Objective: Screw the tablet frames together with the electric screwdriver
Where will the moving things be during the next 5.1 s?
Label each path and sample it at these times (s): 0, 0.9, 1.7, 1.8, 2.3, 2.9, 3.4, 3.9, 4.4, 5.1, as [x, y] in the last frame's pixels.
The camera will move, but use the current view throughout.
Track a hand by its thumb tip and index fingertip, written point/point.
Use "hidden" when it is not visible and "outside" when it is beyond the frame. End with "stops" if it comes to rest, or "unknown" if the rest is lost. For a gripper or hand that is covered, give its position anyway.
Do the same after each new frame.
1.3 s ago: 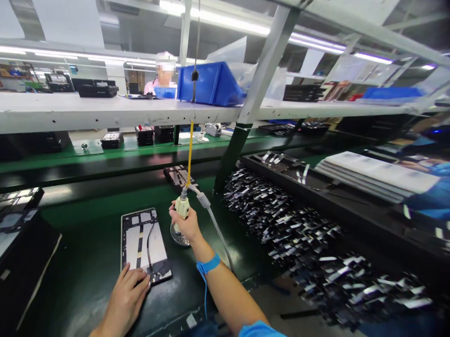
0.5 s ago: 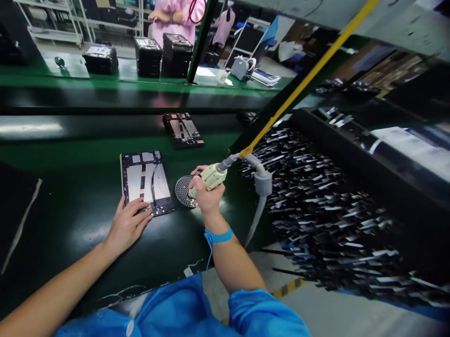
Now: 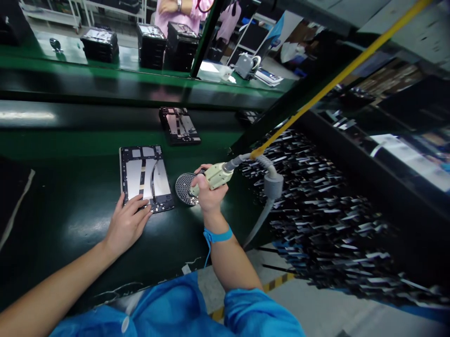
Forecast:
pale green electric screwdriver: [216, 177] [213, 178] [214, 183] [202, 187] [179, 190] [176, 194] [203, 185] [217, 183] [217, 186] [180, 190]
black tablet frame with silver panel: [146, 179] [139, 177] [126, 178] [119, 179] [103, 180] [99, 180] [119, 177] [143, 172] [140, 171] [107, 178]
left hand: [147, 213]/[152, 210] [146, 213]/[151, 209] [147, 212]/[151, 208] [147, 212]/[151, 209] [147, 212]/[152, 209] [146, 212]/[150, 208] [146, 212]/[156, 207] [144, 212]/[154, 208] [144, 213]/[153, 209] [149, 214]/[153, 200]
right hand: [197, 173]/[201, 168] [195, 175]/[199, 169] [194, 180]/[195, 173] [184, 187]/[184, 176] [159, 193]/[161, 181] [155, 197]/[158, 186] [189, 184]/[191, 175] [201, 179]/[204, 174] [200, 181]/[204, 175] [162, 191]/[164, 179]

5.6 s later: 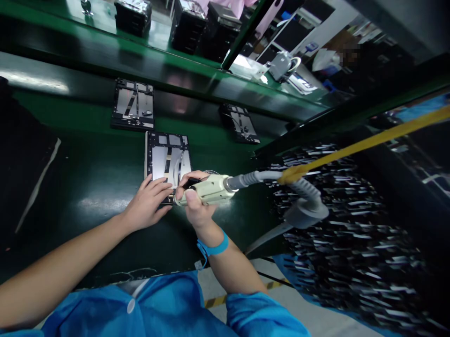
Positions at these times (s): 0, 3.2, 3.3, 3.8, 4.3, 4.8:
pale green electric screwdriver: [209, 191] [238, 182] [242, 180] [243, 179] [242, 178] [247, 180]
black tablet frame with silver panel: [168, 166] [166, 109] stops
black tablet frame with silver panel: [134, 104] hidden [158, 185] [191, 220] [204, 224] [202, 221]
right hand: [187, 190]/[189, 177] [221, 180]/[219, 176] [227, 176]/[226, 170] [223, 174]/[226, 169] [222, 177]/[224, 168] [227, 176]/[230, 168]

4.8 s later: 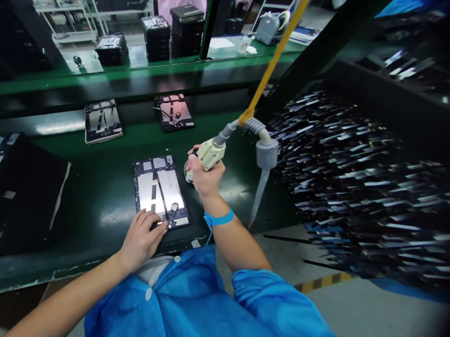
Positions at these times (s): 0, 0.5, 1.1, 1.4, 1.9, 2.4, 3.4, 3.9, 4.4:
pale green electric screwdriver: [209, 154] [223, 161] [225, 165] [227, 164] [198, 177] [190, 183] [229, 163] [220, 167] [190, 179]
black tablet frame with silver panel: [160, 192] [158, 169] [157, 168] [155, 167] [147, 166] [151, 164] [155, 167] [150, 166] [145, 166]
left hand: [161, 229]/[168, 225] [162, 198]/[168, 194] [161, 200]/[168, 196] [161, 198]/[168, 195] [163, 197]/[169, 194] [162, 198]/[168, 196] [161, 199]/[168, 195] [164, 200]/[167, 189] [165, 201]/[168, 190]
right hand: [190, 156]/[193, 149] [199, 157]/[202, 153] [198, 161]/[202, 155] [200, 159]/[204, 155] [165, 177]/[167, 168] [160, 183]/[164, 172] [202, 156]/[206, 154] [186, 163]/[188, 156] [157, 179]/[161, 170]

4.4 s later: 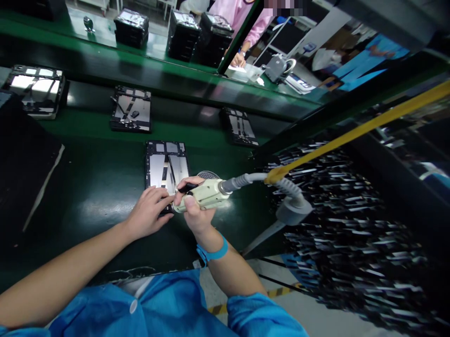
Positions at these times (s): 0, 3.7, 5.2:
pale green electric screwdriver: [205, 195] [239, 153] [239, 153]
black tablet frame with silver panel: [167, 173] [119, 104] [119, 104]
black tablet frame with silver panel: [131, 109] [167, 215] [166, 206]
right hand: [186, 195]/[186, 183] [173, 242]/[177, 213] [174, 235]/[175, 220]

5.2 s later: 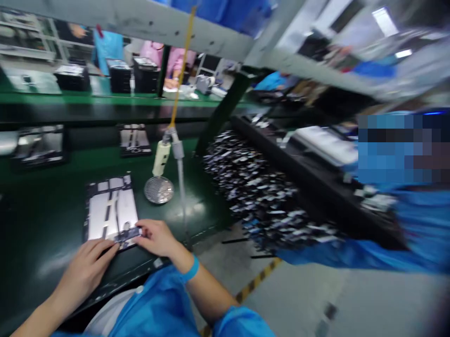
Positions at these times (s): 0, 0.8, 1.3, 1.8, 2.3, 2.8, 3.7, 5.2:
pale green electric screwdriver: [162, 156] [162, 156] [162, 156] [162, 156] [169, 164] [177, 173] [174, 171] [179, 171]
black tablet frame with silver panel: [111, 212] [112, 212] [111, 211] [114, 197] [120, 185] stops
right hand: [135, 239]/[135, 225] [132, 238]/[136, 224] [131, 238]/[136, 224] [154, 179]/[171, 164] [152, 165]/[156, 159] [159, 172]/[164, 168] [155, 171]/[159, 166] [161, 169]/[165, 165]

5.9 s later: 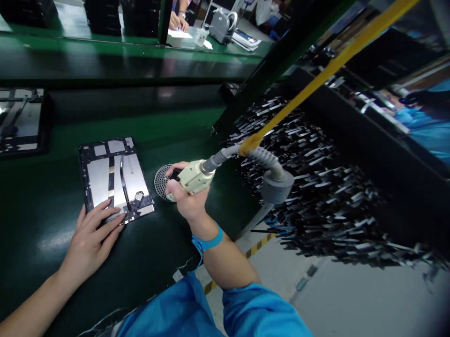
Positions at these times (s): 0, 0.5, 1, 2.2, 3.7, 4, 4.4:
pale green electric screwdriver: [193, 178] [194, 177] [201, 175] [139, 208] [143, 207] [138, 209] [136, 209]
black tablet frame with silver panel: [116, 182] [116, 181] [116, 182] [106, 182] stops
left hand: [117, 226]/[125, 218] [117, 226]/[125, 217] [119, 225]/[126, 217] [116, 226]/[118, 230] [122, 227]/[115, 228] [124, 227]/[117, 221] [124, 227]/[118, 221]
right hand: [167, 180]/[171, 170] [168, 179]/[173, 169] [174, 175]/[179, 165] [111, 213]/[117, 193] [115, 211]/[123, 192] [108, 212]/[116, 195] [107, 213]/[112, 198]

